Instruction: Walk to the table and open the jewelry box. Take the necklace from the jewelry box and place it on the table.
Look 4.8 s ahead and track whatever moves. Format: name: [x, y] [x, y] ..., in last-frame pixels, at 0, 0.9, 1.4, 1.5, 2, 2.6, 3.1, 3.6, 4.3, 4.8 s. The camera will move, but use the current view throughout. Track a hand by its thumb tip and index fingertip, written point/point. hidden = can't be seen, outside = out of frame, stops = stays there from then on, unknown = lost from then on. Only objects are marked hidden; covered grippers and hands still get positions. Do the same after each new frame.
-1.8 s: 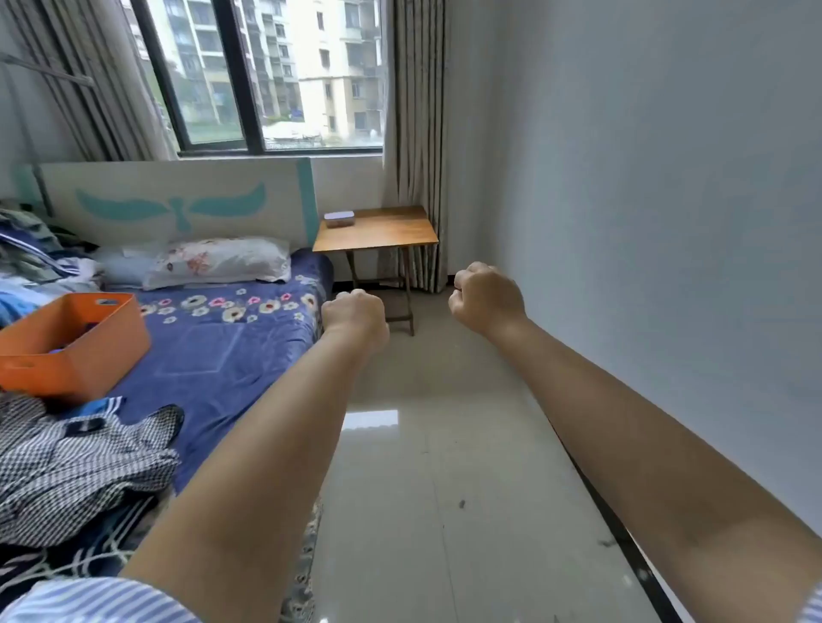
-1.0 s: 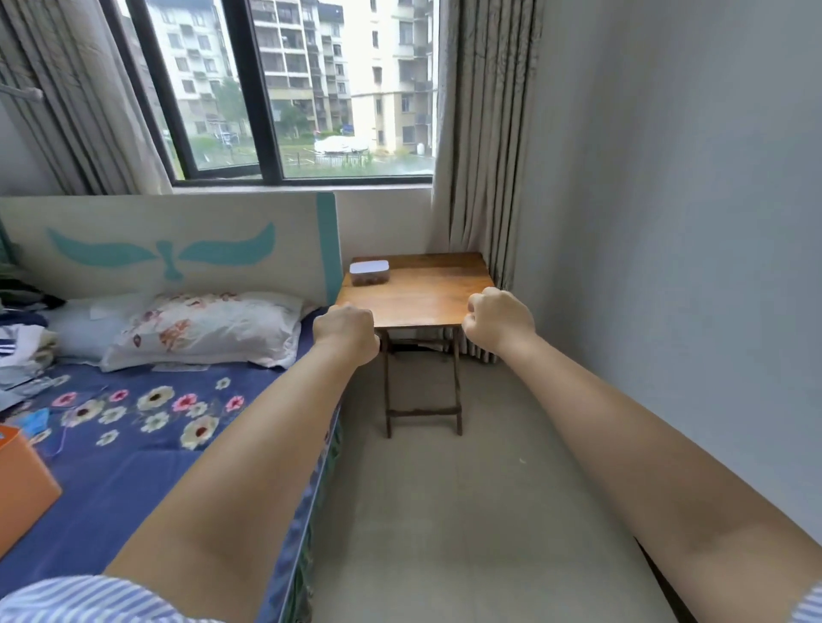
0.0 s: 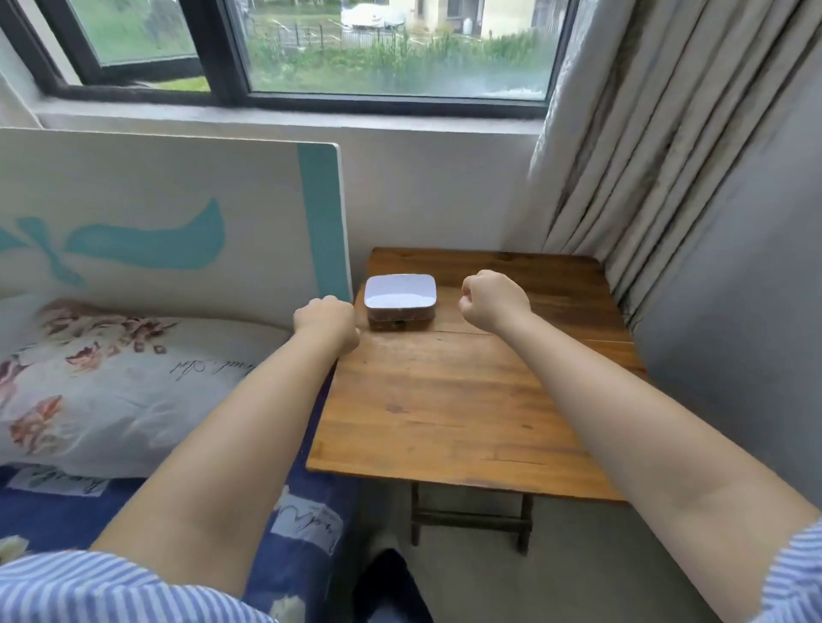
clear jewelry box with white lid: [401, 298] [400, 294] [412, 377] [411, 390] [409, 396] [414, 385] stops
silver necklace with round white pendant: hidden hidden hidden hidden [400, 428] [400, 428] [402, 427] [403, 426] [589, 311] [600, 358]
left hand: [349, 322]/[340, 319] [376, 312]/[369, 304] [376, 397]/[369, 393] [374, 412]/[373, 410] [363, 376]/[365, 370] [359, 429]/[363, 427] [374, 422]/[379, 429] [375, 415]/[377, 427] [527, 301]/[546, 300] [572, 383]/[575, 386]
right hand: [469, 292]/[468, 293] [429, 309]/[432, 306] [445, 403]/[441, 402] [448, 418]/[452, 405] [455, 392]/[452, 382] [442, 369]/[443, 366] [408, 432]/[399, 437] [412, 422]/[412, 430] [598, 298]/[592, 297] [622, 391]/[618, 390]

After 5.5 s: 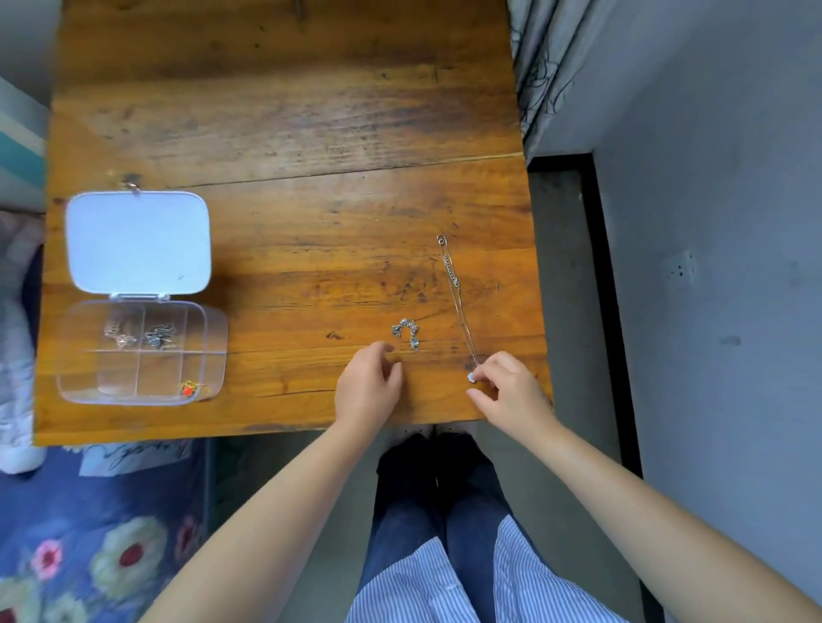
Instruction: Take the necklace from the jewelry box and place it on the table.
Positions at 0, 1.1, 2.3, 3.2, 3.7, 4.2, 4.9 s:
silver necklace with small pendant: [406, 331] [396, 277] [397, 310] stops
gold necklace with red pendant: [190, 388] [190, 388] [178, 387] hidden hidden [108, 324] outside
silver necklace with dark heart pendant: [159, 337] [159, 337] [159, 337] [161, 336] [162, 335] [77, 288] [323, 19]
left hand: [395, 358]/[389, 342] [398, 328]/[401, 330] [64, 383]/[77, 374] [146, 327]/[174, 323] [141, 329]/[163, 325] [89, 277]/[72, 278] outside
right hand: [471, 387]/[472, 377] [474, 375]/[473, 378] [176, 382]/[182, 384] [197, 374]/[202, 373] [198, 373]/[201, 371] [137, 302]/[94, 300] outside

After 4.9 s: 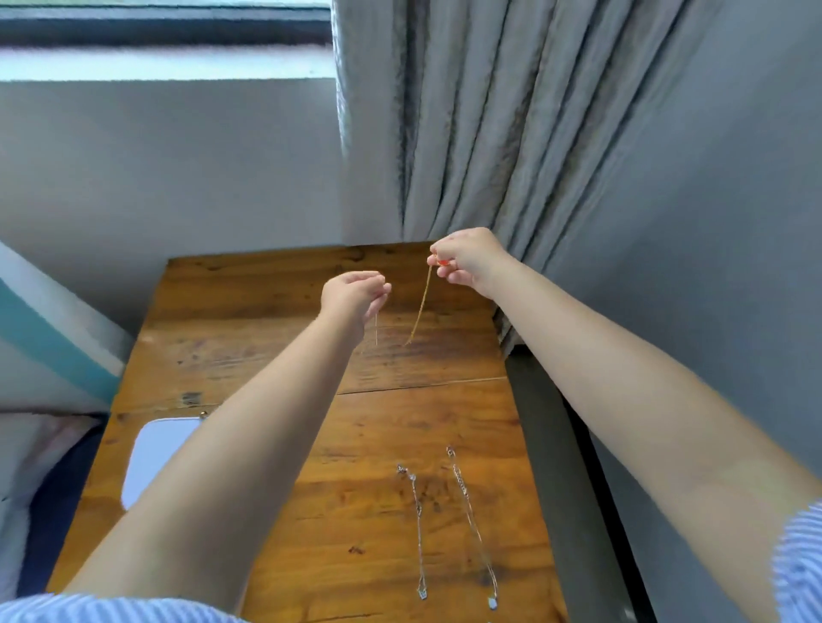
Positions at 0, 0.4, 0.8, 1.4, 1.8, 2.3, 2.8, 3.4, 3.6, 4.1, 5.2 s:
gold necklace with red pendant: [424, 298] [426, 256] [439, 341] [440, 366] stops
silver necklace with dark heart pendant: [376, 324] [392, 262] [392, 341] [394, 372] stops
thin rose-gold necklace: [143, 556] [143, 556] [143, 556] [143, 556] [143, 556] [143, 556] [138, 553] [111, 568] [106, 544] [253, 320] [347, 486]
left hand: [386, 284]/[383, 278] [389, 249]/[387, 247] [393, 397]/[398, 395] [394, 440]/[393, 435] [252, 501]/[258, 490] [86, 602]/[100, 585] [96, 601]/[105, 595] [95, 601]/[99, 608] [99, 579]/[106, 567] [209, 438]/[218, 431] [311, 605]/[308, 570]
right hand: [440, 254]/[431, 254] [428, 244]/[420, 238] [443, 388]/[440, 384] [453, 424]/[446, 416] [352, 470]/[343, 469] [144, 567]/[145, 572] [154, 547]/[158, 546] [139, 557]/[144, 558] [158, 498]/[163, 494] [259, 315]/[270, 305] [359, 622]/[374, 575]

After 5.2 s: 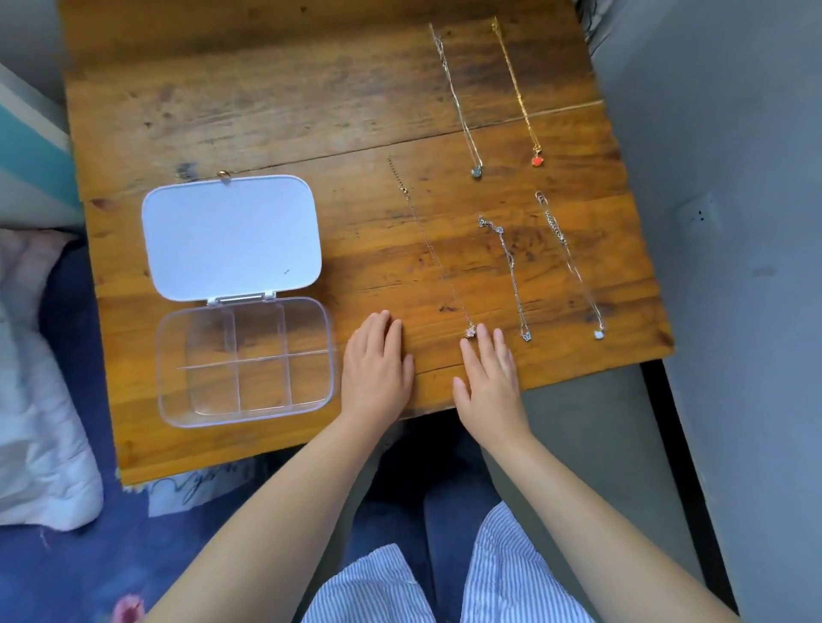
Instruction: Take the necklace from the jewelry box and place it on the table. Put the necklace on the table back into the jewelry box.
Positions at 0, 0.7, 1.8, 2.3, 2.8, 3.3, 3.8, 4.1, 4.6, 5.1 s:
silver necklace with round white pendant: [570, 263] [570, 263] [569, 234] [244, 288] [154, 381] [156, 412] [247, 399] [250, 382] stops
silver necklace with small pendant: [512, 276] [512, 276] [510, 245] [337, 308] [50, 413] [138, 403] [187, 398] [197, 397] stops
left hand: [406, 364]/[392, 338] [494, 372]/[493, 334] [469, 287]/[475, 281] [95, 352]/[121, 334] outside/[6, 383] [42, 397]/[58, 401] [153, 401]/[180, 385] [162, 403]/[172, 369] [168, 408]/[193, 389] [150, 425]/[173, 420]
right hand: [460, 371]/[467, 331] [580, 329]/[588, 304] [575, 273]/[556, 270] [306, 256]/[264, 252] [178, 334]/[131, 321] [179, 392]/[106, 407] [258, 393]/[253, 380] [277, 395]/[292, 380] [248, 380]/[257, 374] [322, 357]/[315, 347]

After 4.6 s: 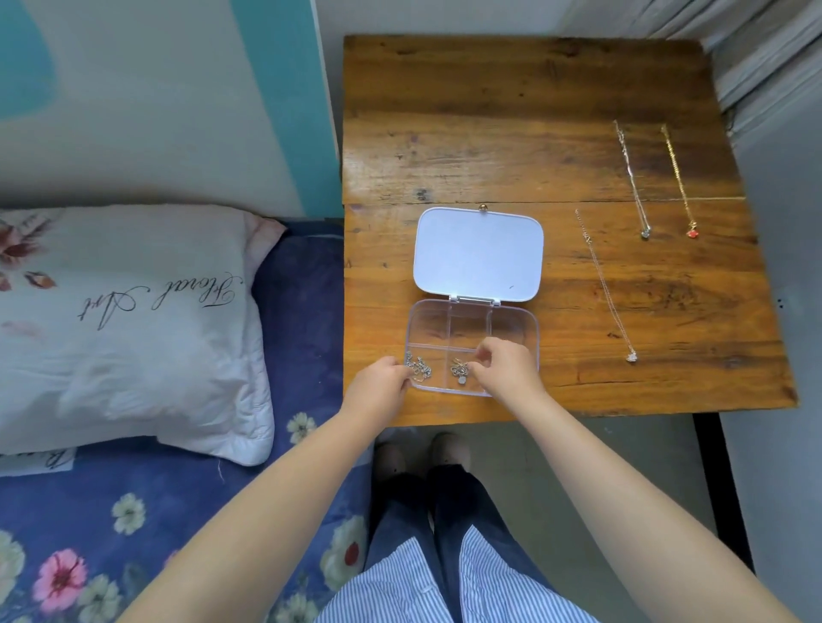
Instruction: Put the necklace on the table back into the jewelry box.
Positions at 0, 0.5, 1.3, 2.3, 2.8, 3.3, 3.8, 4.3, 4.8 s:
gold necklace with red pendant: [679, 181] [679, 181] [679, 181] [779, 245] [543, 332] [540, 331] [551, 329] [555, 342] [539, 307]
silver necklace with dark heart pendant: [632, 181] [632, 181] [632, 181] [665, 356] [491, 357] [469, 332] [485, 334] [484, 325] [493, 332]
left hand: [405, 370]/[412, 361] [388, 381]/[396, 382] [643, 240]/[640, 225] [704, 278]/[674, 284] [488, 335]/[515, 349] [453, 325]/[475, 337] [484, 292]/[507, 300] [485, 280]/[509, 283] [483, 303]/[507, 306]
right hand: [474, 359]/[475, 357] [528, 353]/[515, 345] [682, 238]/[673, 228] [764, 242]/[805, 232] [559, 324]/[574, 322] [548, 319]/[553, 319] [554, 312]/[565, 310] [557, 325]/[565, 325] [544, 271]/[556, 266]

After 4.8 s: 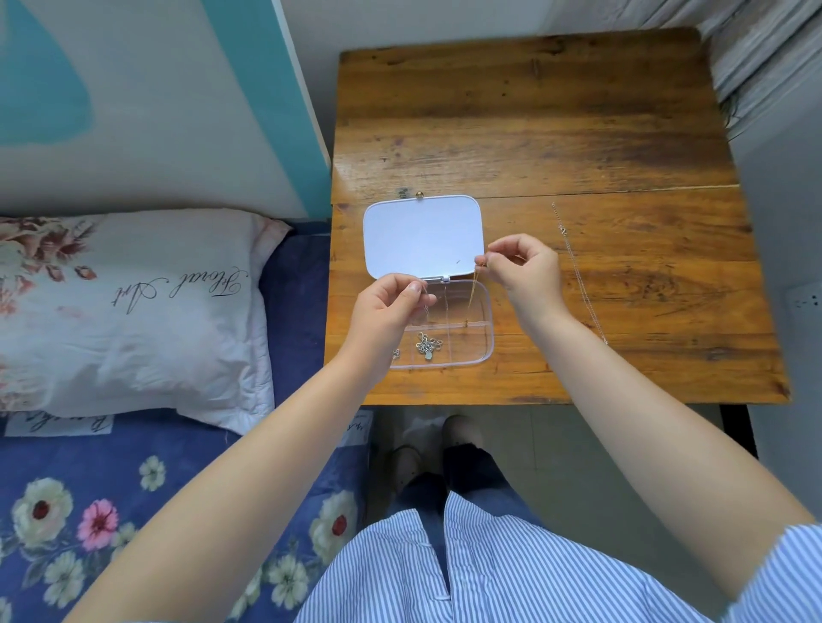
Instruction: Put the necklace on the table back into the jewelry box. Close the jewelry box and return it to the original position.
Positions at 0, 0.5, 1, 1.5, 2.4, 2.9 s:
clear jewelry box with white lid: [429, 280] [429, 280] [429, 280] [429, 280] [429, 321] [428, 309]
gold necklace with red pendant: [473, 289] [469, 292] [471, 314] [471, 314] hidden hidden
silver necklace with dark heart pendant: [425, 311] [426, 318] [459, 308] [474, 334] [466, 335] hidden
left hand: [417, 284]/[431, 286] [420, 298]/[434, 299] [451, 297]/[466, 300] [468, 342]/[464, 332] [374, 349]/[368, 346] [381, 341]/[378, 316]
right hand: [485, 257]/[488, 251] [484, 273]/[482, 266] [517, 351]/[499, 335] [528, 355]/[511, 341] [491, 300]/[481, 294] [480, 333]/[476, 310]

